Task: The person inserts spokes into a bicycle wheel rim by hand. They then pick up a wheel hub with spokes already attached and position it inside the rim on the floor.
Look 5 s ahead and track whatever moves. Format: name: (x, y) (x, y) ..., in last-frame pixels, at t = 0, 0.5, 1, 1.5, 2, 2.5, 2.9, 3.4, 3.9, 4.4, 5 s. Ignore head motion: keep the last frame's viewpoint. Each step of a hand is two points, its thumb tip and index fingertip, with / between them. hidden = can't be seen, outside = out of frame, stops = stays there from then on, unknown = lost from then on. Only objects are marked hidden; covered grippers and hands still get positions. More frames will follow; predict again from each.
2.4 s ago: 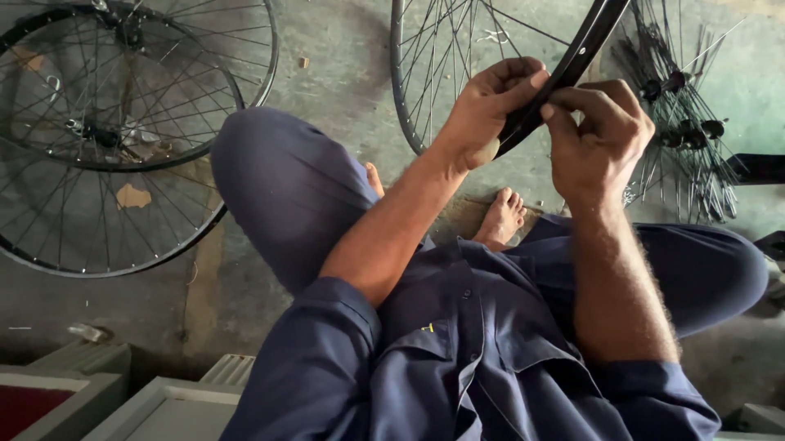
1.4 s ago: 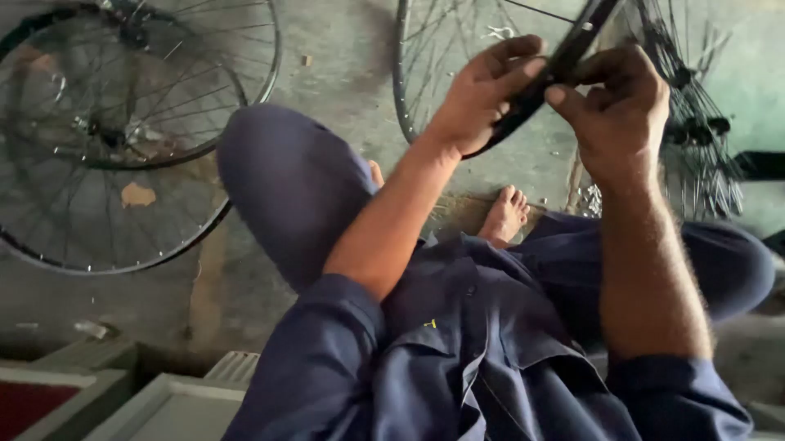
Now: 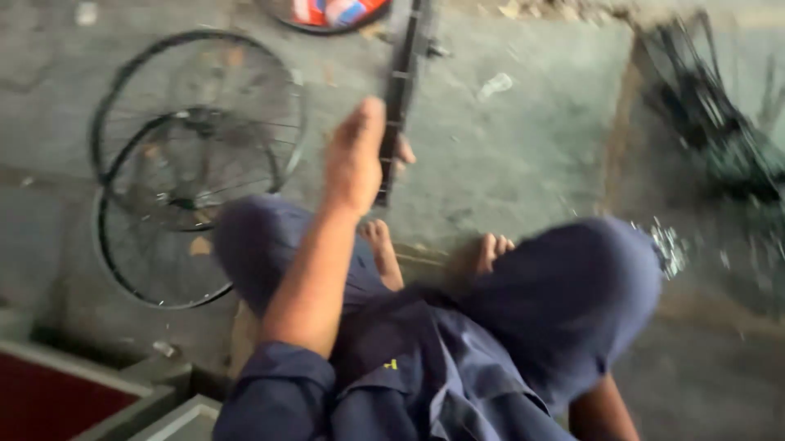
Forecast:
black-rimmed spoked bicycle wheel: (407, 61) (430, 94) (489, 166) (507, 153) (503, 166) (498, 172) (495, 173) (492, 176) (496, 174) (491, 173) (480, 174)
round silver spoke wrench: hidden hidden hidden (478, 182) (451, 181) (444, 180) (439, 182) (431, 186) (420, 185) (416, 191) (391, 199)
left hand: (371, 104)/(399, 120) (341, 96)/(373, 119) (504, 71)/(503, 64) (471, 99)/(481, 54) (415, 77)/(440, 72) (407, 108)/(422, 95) (402, 110)/(412, 95) (401, 112)/(413, 97) (399, 110)/(412, 100) (390, 102)/(402, 104) (388, 96)/(397, 100)
right hand: (594, 217)/(594, 206) (732, 189)/(723, 175) unknown

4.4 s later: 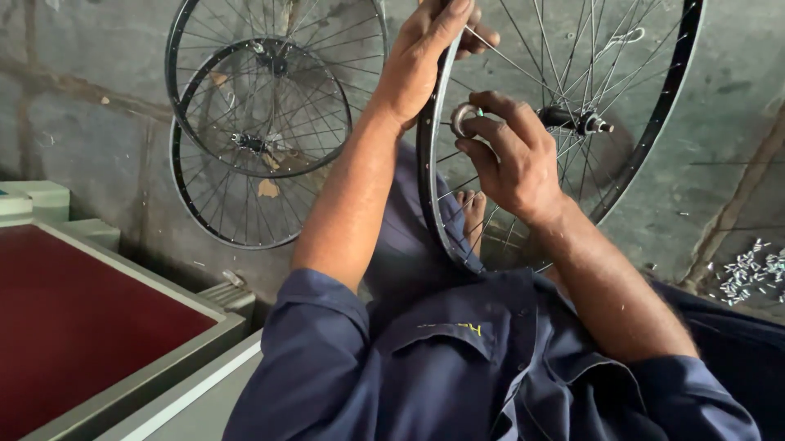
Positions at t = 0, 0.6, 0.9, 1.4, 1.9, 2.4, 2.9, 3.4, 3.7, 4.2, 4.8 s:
black-rimmed spoked bicycle wheel: (562, 118) (548, 116) (538, 121) (540, 115) (543, 116) (541, 116) (541, 117) (546, 115) (545, 123) (553, 119) (557, 113)
round silver spoke wrench: (465, 120) (437, 125) (437, 132) (439, 123) (442, 127) (440, 128) (437, 123) (437, 122) (441, 135) (469, 98) (454, 92)
left hand: (460, 2)/(477, 9) outside/(472, 3) (458, 0)/(472, 10) outside/(467, 15) outside/(468, 20) outside/(470, 14) outside/(462, 9) outside/(451, 10) outside outside outside
right hand: (460, 141)/(469, 122) (441, 120)/(433, 119) (431, 146)/(446, 117) (423, 143)/(442, 115) (437, 141)/(449, 118) (426, 141)/(438, 112) (428, 147)/(431, 112) (441, 138)/(452, 115) (430, 160)/(435, 126) (467, 119)/(477, 97) (441, 108)/(456, 71)

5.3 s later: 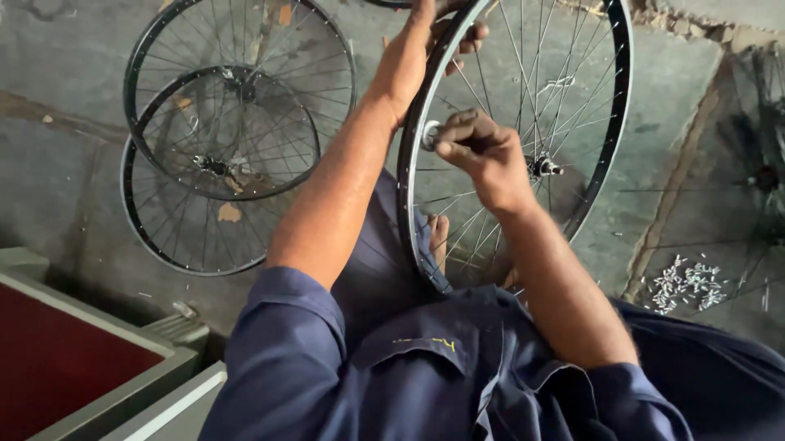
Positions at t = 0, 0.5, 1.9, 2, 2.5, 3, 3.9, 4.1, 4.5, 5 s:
black-rimmed spoked bicycle wheel: (516, 157) (505, 163) (532, 152) stops
round silver spoke wrench: (432, 135) (417, 151) (433, 146) (432, 144) (432, 145) (430, 144) (436, 146) (430, 145) (430, 139) (437, 146)
left hand: outside/(475, 7) (457, 4)/(470, 17) (455, 16)/(459, 50) (453, 17)/(457, 49) (451, 19)/(454, 55) (452, 22)/(455, 55) (457, 20)/(458, 54) (453, 16)/(456, 51) (449, 10)/(457, 48) outside/(471, 26)
right hand: (428, 151)/(440, 131) (418, 168)/(422, 150) (422, 157)/(427, 133) (425, 160)/(430, 133) (430, 165)/(435, 135) (437, 156)/(445, 142) (426, 156)/(441, 132) (428, 162)/(435, 139) (433, 153)/(444, 138) (426, 160)/(436, 132)

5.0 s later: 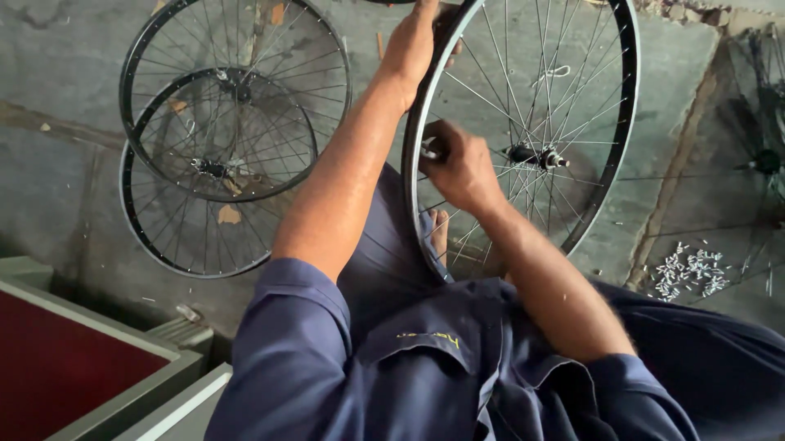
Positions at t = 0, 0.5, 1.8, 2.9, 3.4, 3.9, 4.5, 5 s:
round silver spoke wrench: (429, 148) (446, 168) (431, 123) (438, 126) (438, 128) (437, 131) (452, 124) (441, 127)
left hand: outside/(461, 28) (479, 5)/(473, 24) (470, 5)/(465, 29) (472, 14)/(468, 38) (471, 14)/(467, 37) (471, 11)/(469, 32) (468, 1)/(473, 28) (471, 2)/(482, 21)
right hand: (419, 163)/(428, 135) (441, 178)/(446, 160) (423, 144)/(430, 114) (429, 150)/(437, 117) (434, 144)/(447, 127) (422, 145)/(430, 111) (449, 139)/(459, 120) (430, 136)/(446, 117)

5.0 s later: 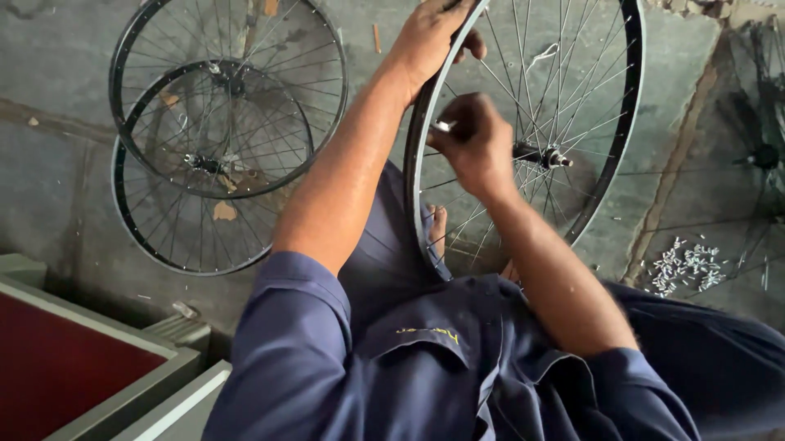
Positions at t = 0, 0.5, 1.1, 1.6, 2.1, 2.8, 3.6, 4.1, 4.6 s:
round silver spoke wrench: (442, 125) (440, 119) (441, 123) (444, 166) (435, 119) (434, 123) (435, 122) (438, 119) (435, 128)
right hand: (431, 134)/(446, 114) (430, 138)/(435, 110) (430, 133)/(436, 105) (443, 172)/(447, 157) (441, 129)/(442, 119) (431, 128)/(431, 111) (431, 125)/(438, 104) (433, 129)/(448, 116) (434, 139)/(430, 118)

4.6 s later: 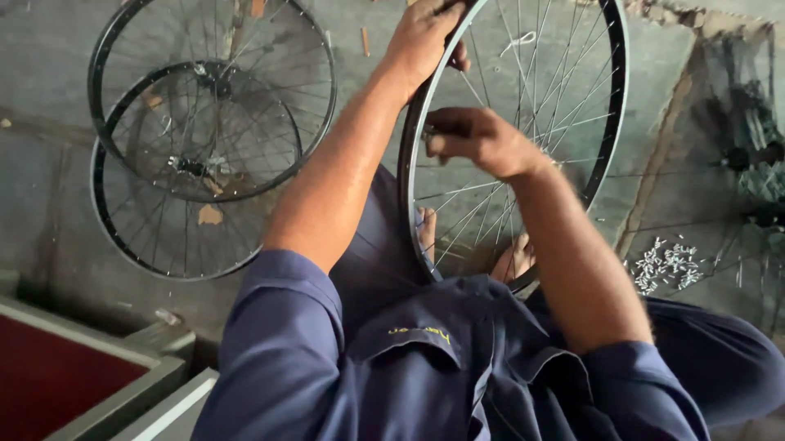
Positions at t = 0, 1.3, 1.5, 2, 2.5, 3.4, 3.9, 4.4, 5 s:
round silver spoke wrench: (429, 136) (432, 130) (429, 136) (434, 128) (428, 132) (428, 180) (436, 127) stops
right hand: (429, 146)/(424, 126) (424, 139)/(437, 116) (426, 156)/(424, 129) (421, 141)/(438, 119) (423, 154)/(438, 135) (433, 186)/(436, 170) (447, 125)/(440, 120) (437, 143)/(447, 127) (428, 144)/(433, 119)

